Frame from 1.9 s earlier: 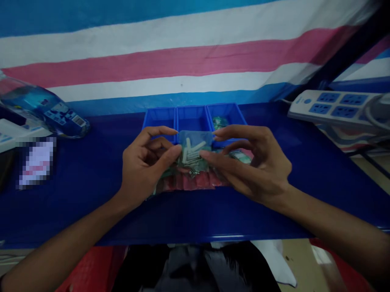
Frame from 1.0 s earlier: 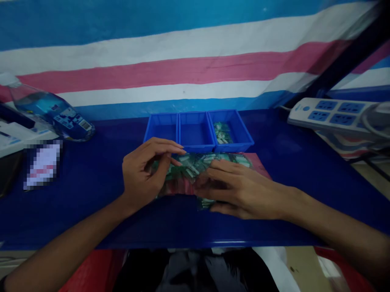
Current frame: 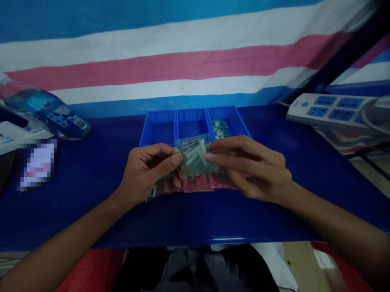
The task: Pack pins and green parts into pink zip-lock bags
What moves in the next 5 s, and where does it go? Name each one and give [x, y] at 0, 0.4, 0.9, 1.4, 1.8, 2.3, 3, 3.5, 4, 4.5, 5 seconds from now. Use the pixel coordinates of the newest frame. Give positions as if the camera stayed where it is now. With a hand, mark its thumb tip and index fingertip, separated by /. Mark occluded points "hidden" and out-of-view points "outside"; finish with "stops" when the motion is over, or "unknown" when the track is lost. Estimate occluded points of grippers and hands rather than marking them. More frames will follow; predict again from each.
small clear bag of green parts: [195, 157] [230, 121] [223, 126] [223, 126] [223, 126] [223, 126] [223, 126] hidden hidden hidden hidden
small clear bag of green parts: hidden hidden hidden hidden [224, 154] [191, 146] [204, 166] [216, 135] [223, 127] stops
small clear bag of green parts: hidden hidden hidden hidden hidden hidden hidden [196, 164] [196, 164] [196, 164] [183, 164]
left hand: [184, 160]/[185, 164] [188, 161]/[198, 155] [186, 161]/[195, 157] [173, 154]/[184, 147] [177, 159]/[191, 149] [178, 154]/[183, 154] [185, 164]/[200, 160] [184, 162]/[193, 157] [181, 161]/[193, 155] [181, 162]/[195, 157] [172, 150]/[183, 150]
right hand: [224, 168]/[208, 159] [240, 126]/[239, 111] [234, 133]/[226, 128] [215, 170]/[202, 158] [228, 148]/[217, 140] [218, 161]/[210, 138] [211, 162]/[203, 141] [231, 135]/[230, 128] [237, 125]/[233, 124] [225, 138]/[221, 131] [209, 175]/[193, 161]

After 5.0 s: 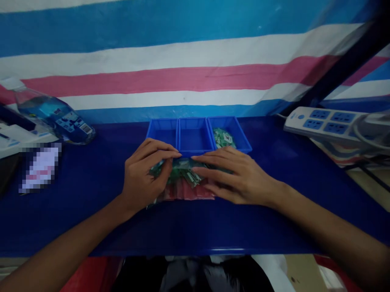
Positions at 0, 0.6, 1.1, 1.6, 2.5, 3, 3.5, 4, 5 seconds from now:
small clear bag of green parts: [185, 171] [197, 159] [197, 165] [204, 168] [224, 134] [222, 137] [219, 138] stops
small clear bag of green parts: hidden hidden hidden hidden [191, 175] [191, 175] [191, 175] [199, 164] [200, 166]
left hand: [174, 157]/[185, 158] [176, 162]/[194, 153] [186, 167]/[188, 154] [183, 169]/[197, 156] [174, 156]/[186, 144] [176, 159]/[189, 153] [174, 161]/[188, 154] [173, 158]/[188, 153] [181, 168]/[189, 149]
right hand: [210, 183]/[195, 169] [218, 166]/[206, 150] [216, 173]/[204, 159] [213, 168]/[212, 164] [236, 131]/[233, 125] [226, 129]/[225, 125] [219, 145]/[215, 134] [212, 170]/[200, 162] [222, 165]/[216, 159]

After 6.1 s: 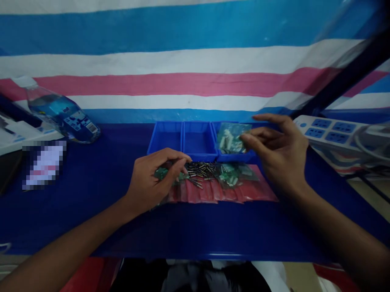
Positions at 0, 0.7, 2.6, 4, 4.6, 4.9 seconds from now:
small clear bag of green parts: hidden hidden [210, 176] [228, 142] stops
left hand: [185, 163]/[193, 162] [185, 163]/[194, 162] [188, 180]/[206, 175] [185, 161]/[189, 149] [182, 185]/[189, 167] [175, 173]/[177, 171]
right hand: [241, 139]/[250, 123] [236, 141]/[233, 137] [214, 172]/[204, 154] [230, 138]/[227, 140] [224, 156]/[216, 152] [220, 168]/[210, 162]

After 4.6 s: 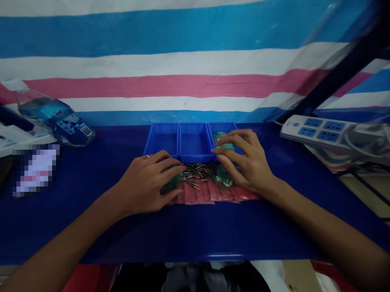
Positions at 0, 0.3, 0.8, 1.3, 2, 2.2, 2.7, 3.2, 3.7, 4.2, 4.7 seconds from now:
small clear bag of green parts: [224, 176] [224, 176] [224, 176] [214, 174] [197, 170] [201, 179] [202, 180] [209, 170] [224, 143] stops
left hand: [179, 187]/[186, 169] [171, 175]/[174, 174] [170, 179]/[172, 177] [173, 176]/[177, 174] [185, 176]/[188, 171] [191, 180]/[191, 156] [188, 179]/[199, 177] [193, 180]/[195, 193] [194, 180]/[193, 190] [180, 179]/[180, 169] [172, 174]/[185, 170]
right hand: [220, 157]/[212, 153] [216, 169]/[206, 163] [233, 160]/[221, 153] unknown

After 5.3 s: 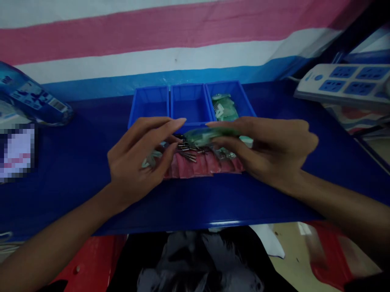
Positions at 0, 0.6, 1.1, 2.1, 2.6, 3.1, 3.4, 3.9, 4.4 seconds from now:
small clear bag of green parts: [209, 135] [182, 130] [222, 117] [227, 101] stops
small clear bag of green parts: [225, 152] [225, 152] [225, 152] [225, 152] [223, 150] [207, 146] [193, 151] [186, 171] [214, 150]
left hand: [178, 149]/[190, 126] [177, 144]/[174, 150] [179, 146]/[189, 154] [164, 140]/[168, 137] [166, 153]/[172, 147] [176, 158]/[201, 151] [179, 154]/[187, 144] [179, 145]/[185, 142] [184, 157]/[194, 137]
right hand: [215, 142]/[205, 133] [209, 149]/[215, 124] [240, 113]/[233, 107] [226, 110]/[222, 101] [225, 154]/[206, 146] [222, 142]/[205, 134] [222, 157]/[205, 132] [215, 170]/[200, 165] [219, 158]/[208, 144]

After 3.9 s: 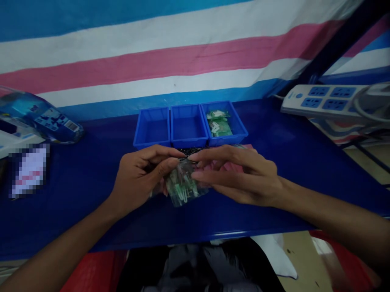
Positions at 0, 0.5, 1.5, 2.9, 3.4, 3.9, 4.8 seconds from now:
small clear bag of green parts: [185, 183] [206, 166] [221, 126] [218, 121] [218, 121] [218, 121] hidden
small clear bag of green parts: [238, 151] [238, 151] [238, 151] hidden [192, 164] [198, 153] [219, 119]
left hand: [179, 160]/[184, 157] [183, 171]/[192, 153] [179, 161]/[184, 144] [178, 164]/[186, 152] [180, 165]/[187, 163] [178, 163]/[185, 139] [170, 148]/[176, 135]
right hand: [211, 182]/[197, 178] [213, 171]/[202, 160] [230, 133]/[227, 120] unknown

